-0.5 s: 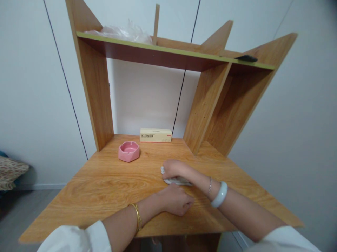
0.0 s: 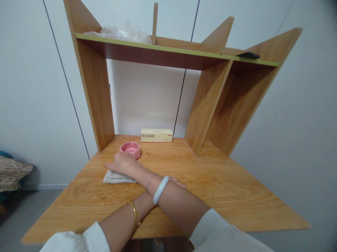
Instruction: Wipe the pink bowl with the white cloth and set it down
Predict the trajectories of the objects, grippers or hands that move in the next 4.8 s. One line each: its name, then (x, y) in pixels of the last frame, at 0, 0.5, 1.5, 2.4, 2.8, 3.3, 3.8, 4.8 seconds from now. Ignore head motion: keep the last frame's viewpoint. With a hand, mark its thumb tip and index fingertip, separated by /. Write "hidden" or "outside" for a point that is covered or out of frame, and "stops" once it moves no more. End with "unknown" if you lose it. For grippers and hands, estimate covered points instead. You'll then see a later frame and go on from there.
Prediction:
right hand: (108, 164)/(117, 163) (126, 154)/(127, 153) (160, 163)/(155, 158) stops

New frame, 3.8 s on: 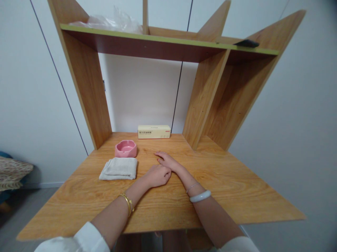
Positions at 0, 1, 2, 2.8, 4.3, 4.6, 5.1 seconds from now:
white cloth: (120, 169) (120, 169) (120, 169) (120, 169) (120, 169) (120, 169) (133, 166)
left hand: (168, 174)/(167, 180) (168, 174)/(168, 180) (167, 174)/(168, 180) (167, 174)/(168, 180) (168, 175)/(168, 181) (153, 154)/(156, 159) (109, 142)/(112, 140)
right hand: (158, 160)/(152, 155) (158, 160)/(152, 155) (157, 161)/(153, 155) (157, 161)/(153, 154) (157, 161)/(153, 155) (154, 159)/(151, 160) (142, 163)/(146, 165)

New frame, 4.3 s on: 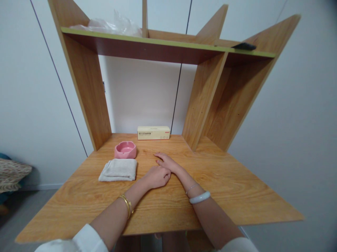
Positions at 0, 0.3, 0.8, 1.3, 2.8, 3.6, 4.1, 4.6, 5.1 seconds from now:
pink bowl: (125, 150) (125, 150) (125, 150) (127, 151) (154, 145) (154, 147) (154, 146) (156, 144) (154, 147)
white cloth: (118, 170) (118, 170) (132, 167) (163, 158) (161, 153) stops
left hand: (167, 176)/(167, 182) (152, 155)/(155, 160) (108, 143)/(112, 141) (122, 149)/(121, 144) (158, 153)/(145, 137) (157, 154)/(146, 137) (155, 155)/(148, 140) (159, 155)/(147, 138) (153, 155)/(147, 139)
right hand: (156, 162)/(152, 156) (153, 160)/(150, 161) (142, 164)/(146, 166) (161, 160)/(163, 156) (160, 149)/(157, 147) (163, 147)/(164, 142) (160, 148)/(168, 139) (164, 146)/(164, 141) (161, 148)/(169, 137)

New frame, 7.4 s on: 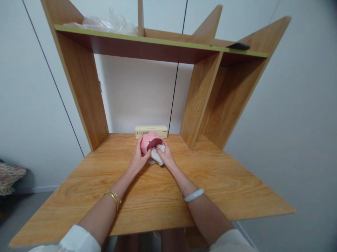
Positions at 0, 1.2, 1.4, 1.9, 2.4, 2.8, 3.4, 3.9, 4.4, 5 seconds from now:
right hand: (156, 148)/(159, 140) (159, 147)/(167, 137) (160, 148)/(167, 137) (157, 146)/(159, 140) (157, 148)/(167, 138) (159, 148)/(166, 135) (158, 147)/(160, 140) (158, 148)/(166, 137) (157, 149)/(163, 139) (160, 147)/(161, 140)

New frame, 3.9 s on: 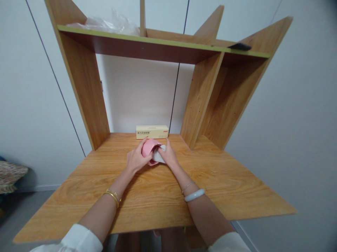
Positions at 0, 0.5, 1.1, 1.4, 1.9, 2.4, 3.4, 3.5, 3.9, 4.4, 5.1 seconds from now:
pink bowl: (151, 149) (151, 145) (151, 144) (154, 143) (153, 148) (153, 148) (155, 148) (158, 148) (171, 149) stops
white cloth: (159, 155) (158, 155) (156, 154) (157, 157) (159, 158) (158, 154) (170, 176) (170, 176) (170, 176) (171, 178) (185, 168)
right hand: (158, 148)/(166, 137) (158, 148)/(163, 138) (160, 147)/(162, 140) (159, 147)/(163, 139) (160, 148)/(165, 139) (162, 144)/(165, 138) (160, 146)/(160, 140) (166, 145)/(163, 143) (178, 146)/(177, 147) (164, 174)/(163, 169) (198, 152)/(196, 156)

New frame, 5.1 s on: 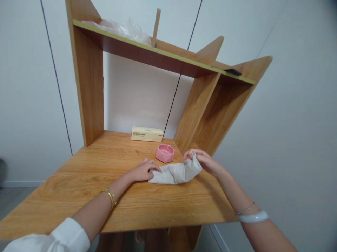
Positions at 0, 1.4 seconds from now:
white cloth: (176, 172) (166, 181)
left hand: (151, 175)/(161, 175) (147, 160)/(151, 161)
right hand: (190, 158)/(189, 161) (157, 168)/(153, 156)

